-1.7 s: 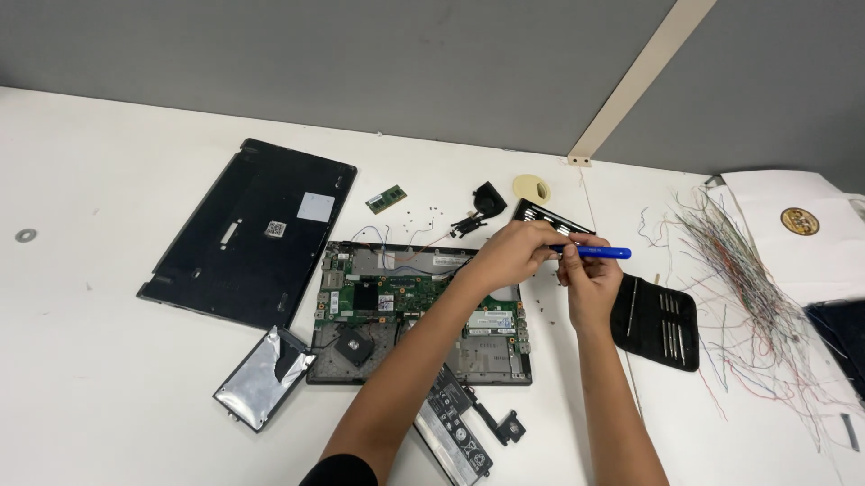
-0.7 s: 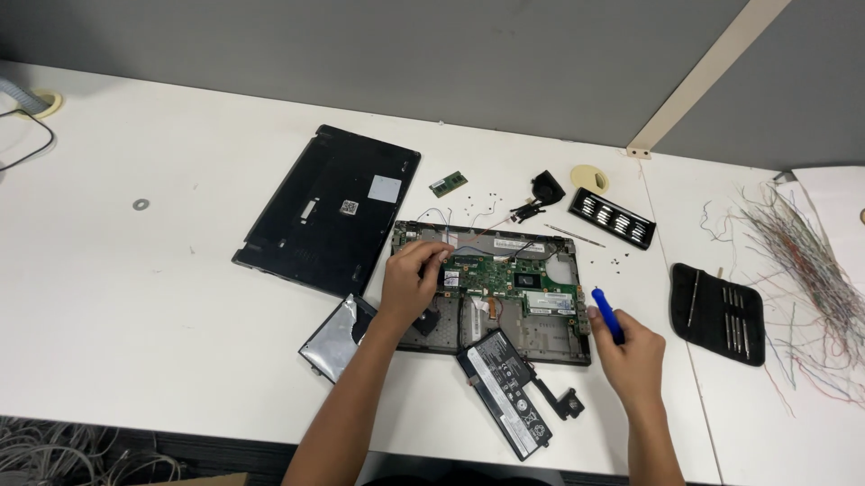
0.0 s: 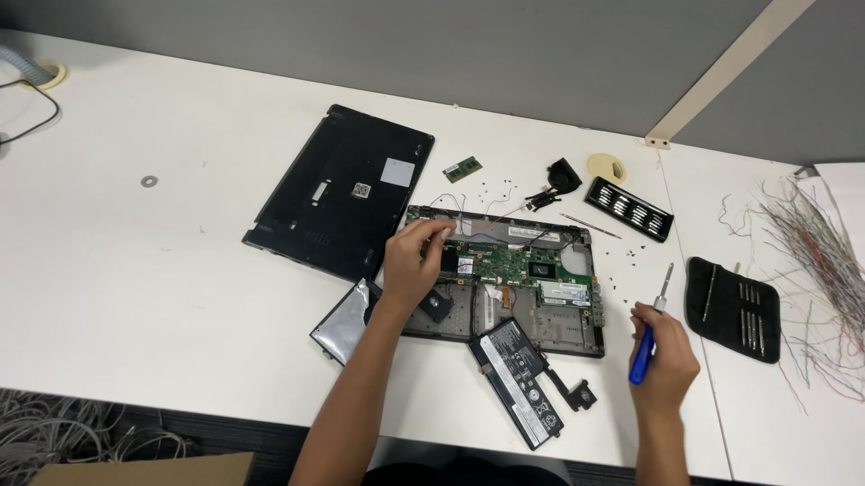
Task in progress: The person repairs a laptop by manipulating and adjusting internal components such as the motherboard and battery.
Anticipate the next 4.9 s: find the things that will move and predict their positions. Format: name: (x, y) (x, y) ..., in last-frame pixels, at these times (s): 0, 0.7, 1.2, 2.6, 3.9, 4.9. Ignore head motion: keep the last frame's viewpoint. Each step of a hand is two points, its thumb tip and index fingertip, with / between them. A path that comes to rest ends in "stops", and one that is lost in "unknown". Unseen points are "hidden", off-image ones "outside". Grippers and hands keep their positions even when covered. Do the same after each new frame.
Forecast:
blue-handled screwdriver: (650, 331) (630, 328) (621, 323) stops
small black speaker module: (435, 305) (435, 305) (435, 305) (439, 276) (463, 238) (426, 266)
left hand: (442, 229)/(452, 225) (374, 205)/(381, 200) (397, 212)/(401, 209) (406, 222)/(407, 224) (402, 223)/(402, 219) (410, 245)/(411, 240)
right hand: (638, 316)/(642, 307) (660, 356)/(618, 304) (496, 325)/(498, 305) (436, 296)/(454, 277) (467, 259)/(467, 224) (436, 286)/(435, 254)

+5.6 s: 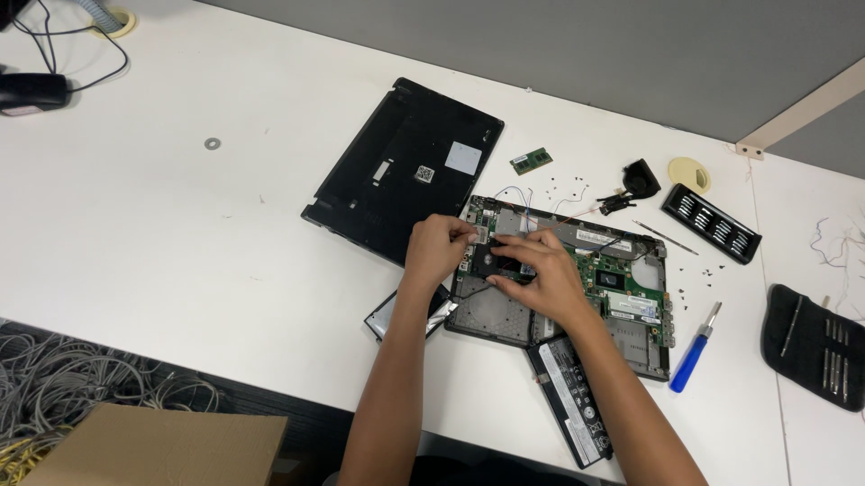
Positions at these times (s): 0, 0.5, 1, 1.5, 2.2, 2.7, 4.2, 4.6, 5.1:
left hand: (473, 236)/(474, 233) (473, 236)/(475, 233) (479, 255)/(479, 241) (474, 244)/(478, 238) (473, 242)/(478, 238) (473, 245)/(478, 239) (479, 257)/(479, 241) (483, 265)/(479, 244) (483, 264)/(476, 235)

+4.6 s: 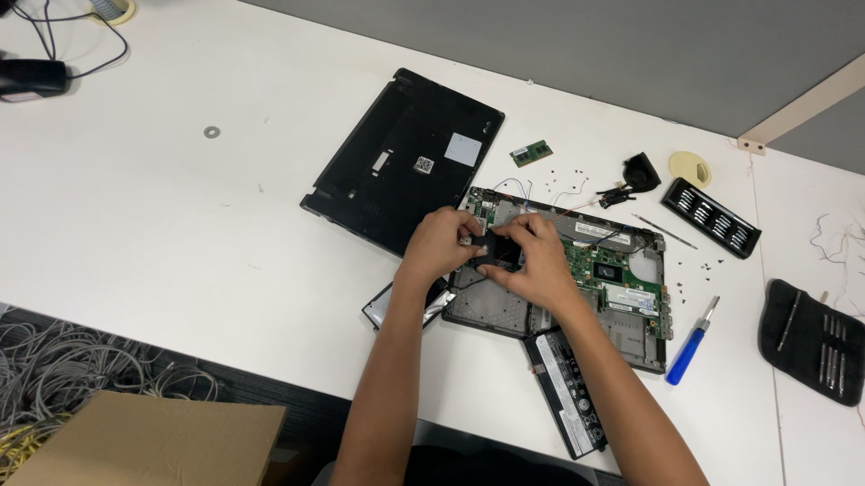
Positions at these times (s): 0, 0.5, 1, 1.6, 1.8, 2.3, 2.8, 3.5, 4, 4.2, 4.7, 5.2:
blue-handled screwdriver: (695, 340) (695, 340) (695, 340) (695, 340) (695, 340) (689, 340) (738, 330) (687, 227) (571, 193) (552, 199) stops
left hand: (481, 257)/(478, 236) (481, 256)/(475, 227) (490, 260)/(484, 227) (490, 258)/(483, 223) stops
right hand: (483, 275)/(498, 233) (481, 275)/(495, 233) (481, 274)/(496, 232) (482, 275)/(497, 227) (506, 282)/(523, 236) (690, 325)/(703, 334) (729, 327)/(746, 333) (670, 232)/(671, 212) (541, 202)/(546, 185) (525, 210)/(527, 201) stops

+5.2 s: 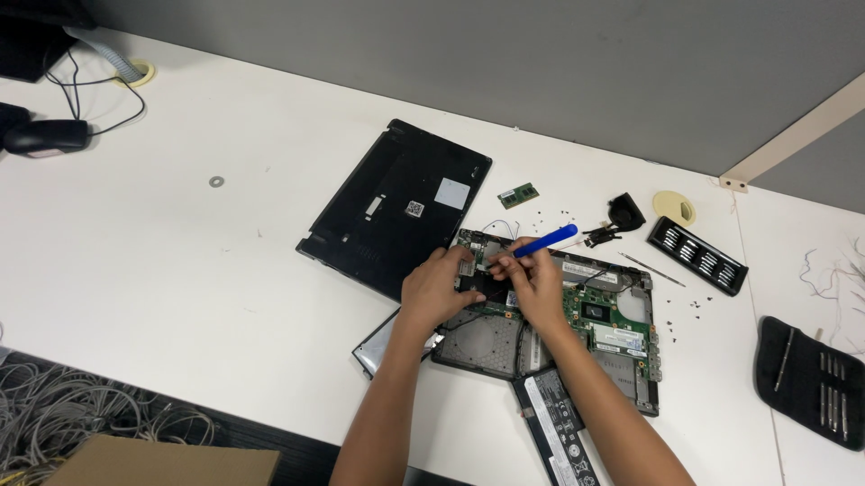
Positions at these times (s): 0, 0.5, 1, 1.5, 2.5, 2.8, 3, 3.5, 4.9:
blue-handled screwdriver: (530, 248) (536, 245) (482, 276) (480, 276) (493, 263) stops
left hand: (484, 304)/(468, 262) (462, 278)/(468, 258) (470, 296)/(463, 267) stops
right hand: (506, 257)/(508, 249) (511, 250)/(514, 245) (476, 290)/(484, 279) (478, 292)/(485, 281) (493, 276)/(490, 263) stops

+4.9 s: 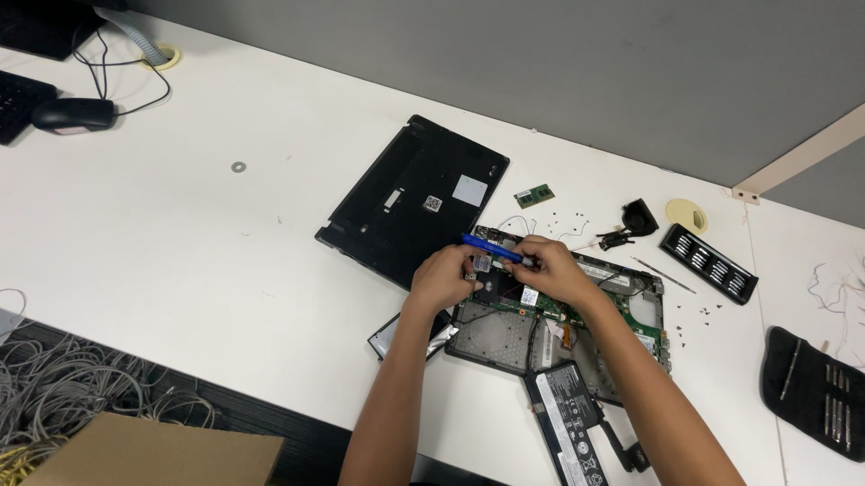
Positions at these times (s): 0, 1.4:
blue-handled screwdriver: (510, 255) (455, 250)
left hand: (479, 292)/(482, 257) (476, 244)/(468, 242)

